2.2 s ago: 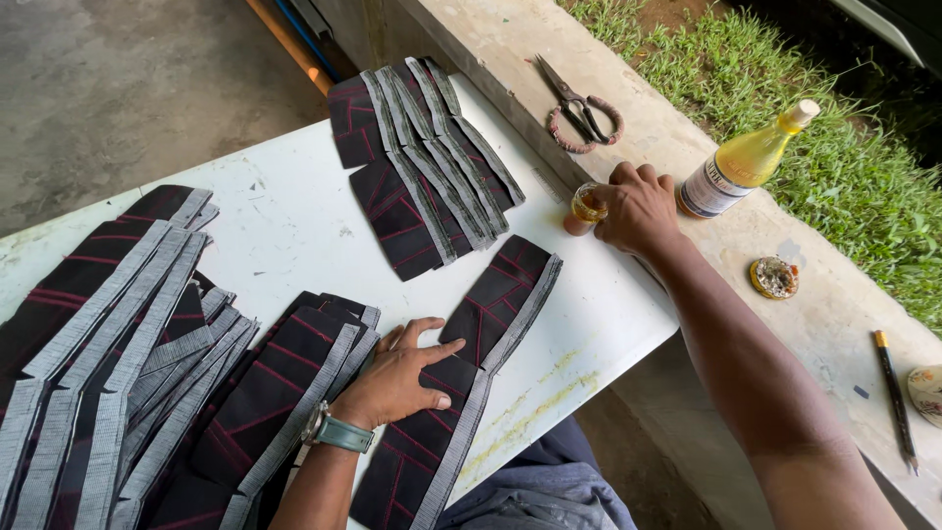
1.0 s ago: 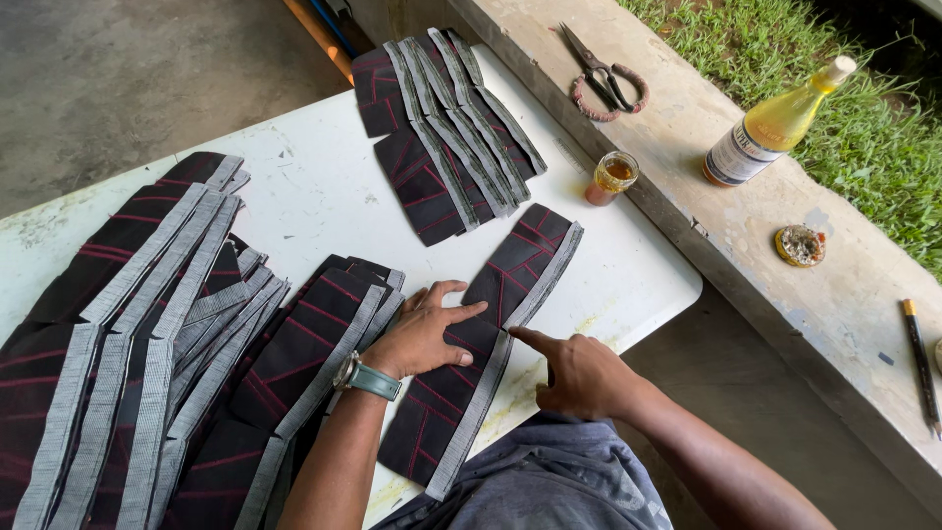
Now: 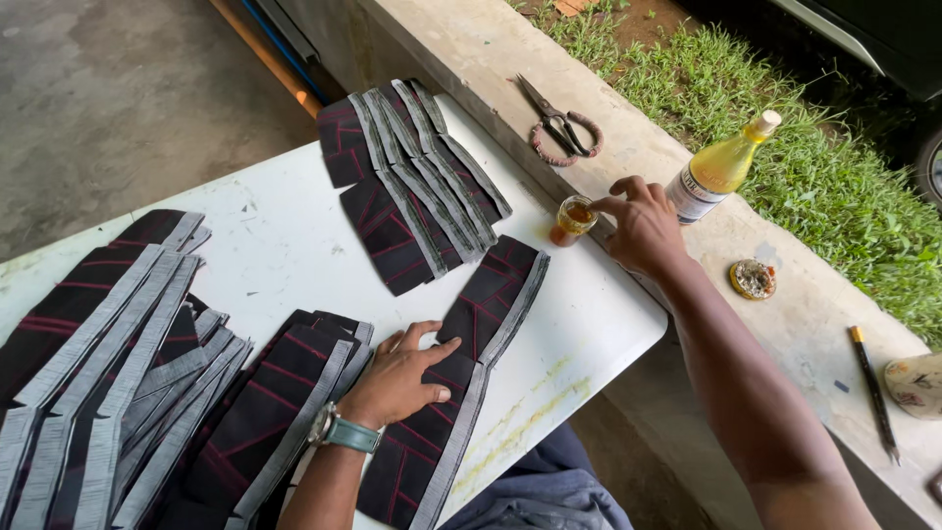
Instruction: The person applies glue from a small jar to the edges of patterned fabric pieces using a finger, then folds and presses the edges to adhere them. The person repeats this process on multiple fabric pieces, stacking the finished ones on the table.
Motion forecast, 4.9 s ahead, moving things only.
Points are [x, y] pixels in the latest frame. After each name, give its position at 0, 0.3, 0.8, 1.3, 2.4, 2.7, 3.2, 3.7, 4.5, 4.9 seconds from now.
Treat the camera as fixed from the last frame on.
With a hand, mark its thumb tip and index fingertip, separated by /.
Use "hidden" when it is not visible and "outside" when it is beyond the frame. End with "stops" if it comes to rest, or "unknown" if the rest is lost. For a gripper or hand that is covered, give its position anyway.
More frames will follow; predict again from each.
black red-striped fabric piece with grey edge: [459, 362] [472, 339] [470, 332] [471, 330] stops
left hand: [447, 402]/[457, 345] [456, 371]/[467, 318] [432, 435]/[449, 369] [433, 429]/[449, 367] [433, 421]/[449, 361] stops
right hand: [627, 242]/[592, 214] [612, 229]/[578, 218] [614, 380]/[555, 311] [542, 462]/[484, 382] [517, 498]/[460, 407] [521, 507]/[466, 425] [527, 492]/[475, 425] [598, 242]/[594, 214] [531, 524]/[472, 421] [512, 515]/[457, 433]

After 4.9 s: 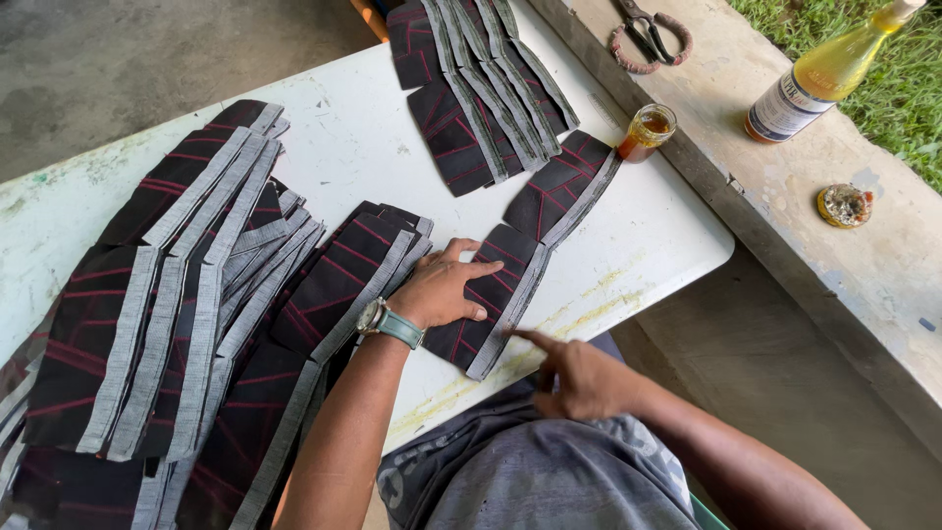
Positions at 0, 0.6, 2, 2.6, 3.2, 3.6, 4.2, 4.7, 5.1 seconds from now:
black red-striped fabric piece with grey edge: [525, 236] [526, 239] [527, 239] [523, 238] [526, 236] [527, 236] [418, 104] [395, 53] [421, 92]
black red-striped fabric piece with grey edge: [291, 347] [291, 347] [291, 347] [291, 347] [291, 347] [291, 347] [291, 347] [291, 347] [320, 320]
left hand: [483, 322]/[501, 268] [483, 320]/[502, 265] [480, 324]/[498, 269] [484, 319]/[493, 257] [485, 313]/[463, 271] [479, 316]/[461, 268] [382, 109]/[387, 51] [379, 82]/[362, 60] [429, 149]/[400, 129]
right hand: [548, 404]/[503, 330] [549, 408]/[499, 348] [664, 254]/[630, 197] [550, 419]/[488, 354] [546, 388]/[510, 318] [587, 287]/[567, 235] [639, 240]/[667, 197] [633, 255]/[661, 212] [630, 257]/[657, 214]

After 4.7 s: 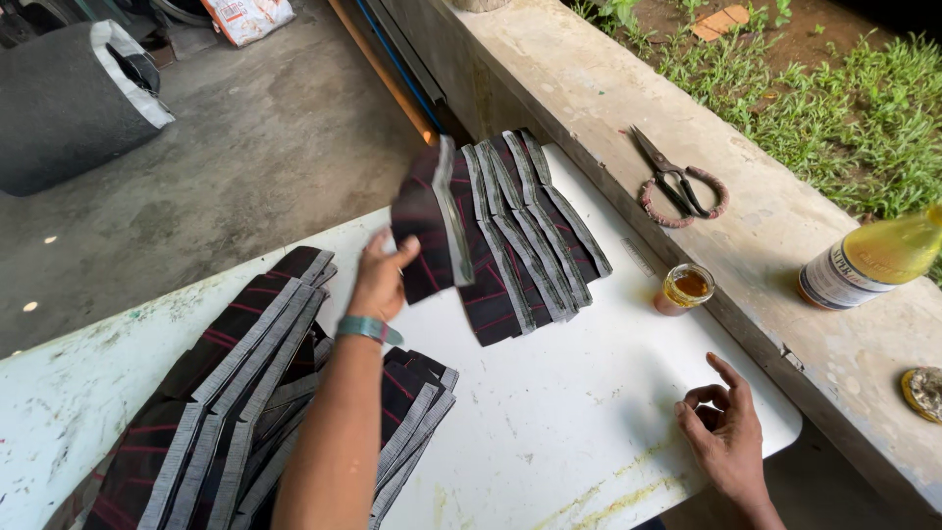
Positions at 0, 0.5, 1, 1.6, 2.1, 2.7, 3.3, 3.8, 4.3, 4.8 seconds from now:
black red-striped fabric piece with grey edge: [430, 218] [455, 243] stops
black red-striped fabric piece with grey edge: [397, 412] [387, 423] [375, 436] [464, 468] [530, 471] [535, 458] stops
left hand: [417, 235]/[405, 212] [463, 288]/[439, 264] [398, 453]/[381, 395] [545, 463]/[534, 473] [560, 443]/[571, 400] [559, 444]/[575, 385] stops
right hand: [682, 407]/[712, 359] [678, 408]/[708, 360] [731, 310]/[718, 272] [729, 294]/[696, 275] [751, 323]/[703, 287] [692, 442]/[653, 353] [679, 449]/[642, 371] [679, 445]/[642, 381] [657, 477]/[625, 403] [653, 498]/[626, 403]

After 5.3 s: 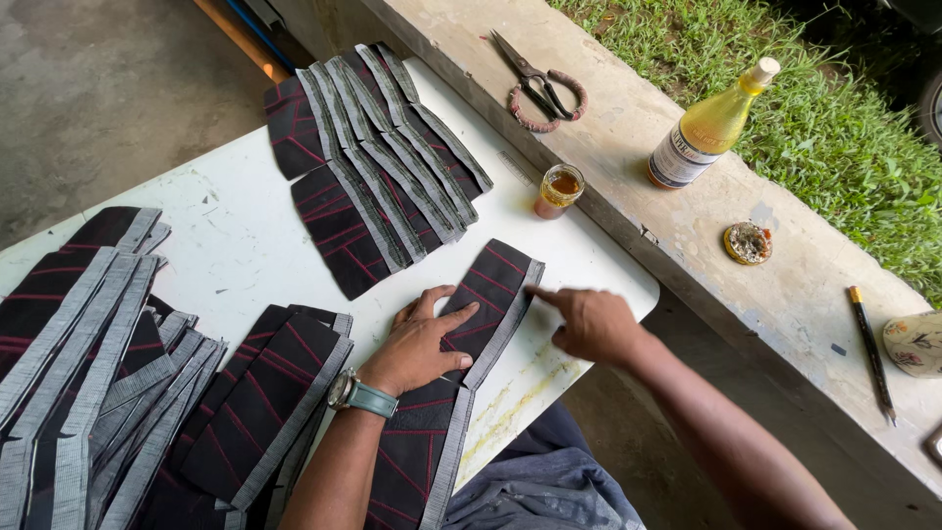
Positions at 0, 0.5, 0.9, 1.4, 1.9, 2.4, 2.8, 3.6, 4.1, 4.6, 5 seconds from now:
black red-striped fabric piece with grey edge: [450, 381] [450, 381] [449, 367] [448, 366] [448, 357] [450, 356] [449, 359] [450, 358] [449, 354] [442, 361] [451, 336]
left hand: [469, 365]/[475, 307] [468, 364]/[476, 307] [468, 345]/[471, 296] [439, 440]/[445, 372] [434, 439]/[451, 356] [434, 436]/[450, 356] [435, 440]/[452, 356] [434, 435]/[446, 352] [437, 433]/[447, 350] [427, 438]/[437, 357] [437, 411]/[445, 335]
right hand: [570, 331]/[531, 288] [549, 374]/[518, 322] [606, 204]/[569, 183] [618, 211]/[577, 188] [554, 399]/[508, 313] [528, 398]/[496, 343] [587, 207]/[574, 185] [527, 426]/[486, 340] [514, 426]/[469, 369] [549, 307]/[540, 270] [595, 206]/[562, 194]

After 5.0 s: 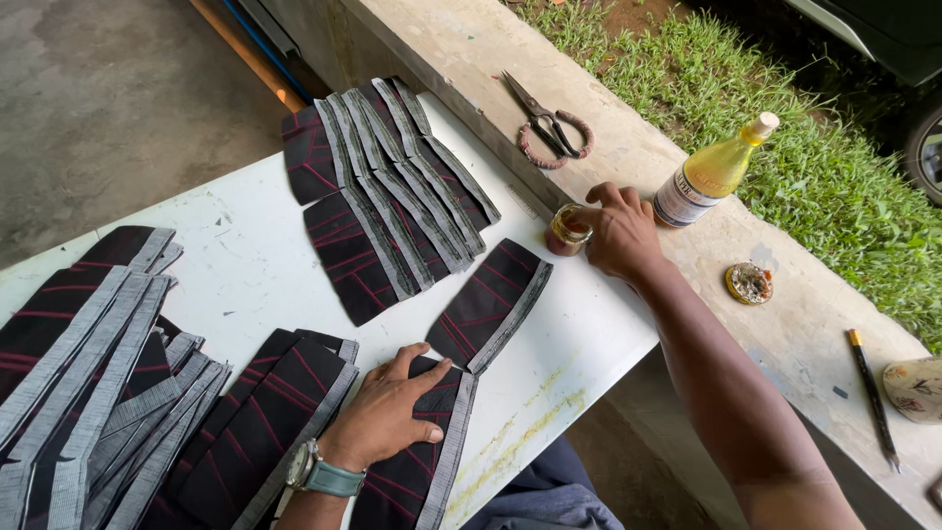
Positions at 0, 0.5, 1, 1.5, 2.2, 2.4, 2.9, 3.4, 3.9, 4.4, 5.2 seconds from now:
left hand: [439, 442]/[448, 364] [438, 442]/[449, 362] [439, 446]/[449, 367] [439, 444]/[449, 366] [418, 460]/[432, 385] [419, 459]/[432, 383] [410, 464]/[426, 388] [411, 468]/[426, 390] [409, 472]/[426, 393] [411, 469]/[428, 389] [401, 484]/[412, 403]
right hand: [599, 240]/[568, 228] [563, 241]/[576, 213] [580, 248]/[575, 223] [601, 250]/[566, 227] [528, 466]/[476, 376] [526, 467]/[466, 390] [551, 320]/[539, 284] [600, 233]/[568, 219] [549, 460]/[488, 368] [518, 484]/[456, 405] [598, 240]/[577, 209]

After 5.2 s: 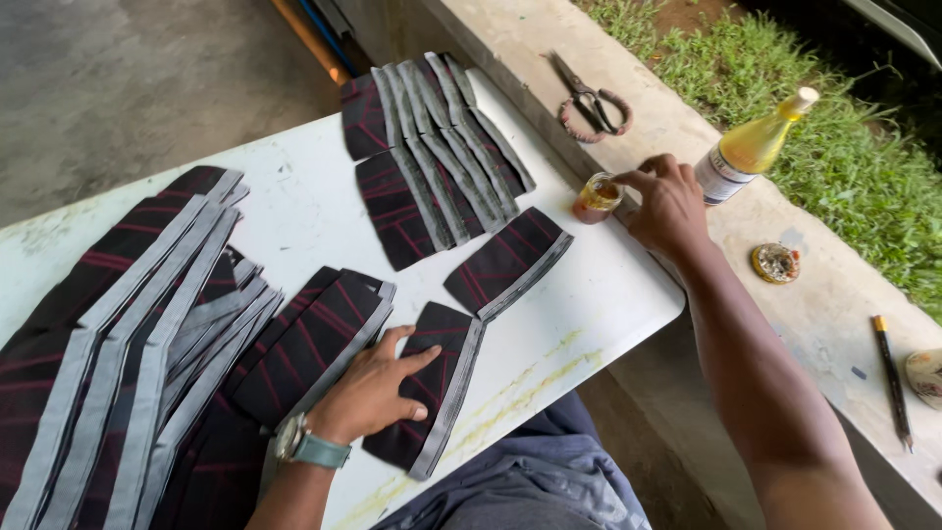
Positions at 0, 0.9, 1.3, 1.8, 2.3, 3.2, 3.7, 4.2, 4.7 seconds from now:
black red-striped fabric piece with grey edge: [467, 312] [466, 306] [466, 308] [465, 310] [472, 317] [344, 159] [360, 162] stops
black red-striped fabric piece with grey edge: [256, 415] [256, 415] [256, 415] [256, 415] [256, 415] [256, 415] [256, 415] [312, 372] [382, 376]
left hand: [423, 419]/[438, 350] [433, 391]/[445, 339] [440, 386]/[446, 336] [442, 381]/[404, 347] [447, 364]/[433, 331] [343, 186]/[336, 179] [361, 213]/[343, 199] [341, 369]/[312, 312] [404, 332]/[390, 302]
right hand: [628, 217]/[610, 186] [538, 464]/[474, 380] [514, 496]/[445, 420] [495, 486]/[439, 438] [520, 443]/[495, 413] [608, 327]/[640, 296] [589, 328]/[611, 293] [631, 212]/[610, 192] [640, 216]/[611, 192]

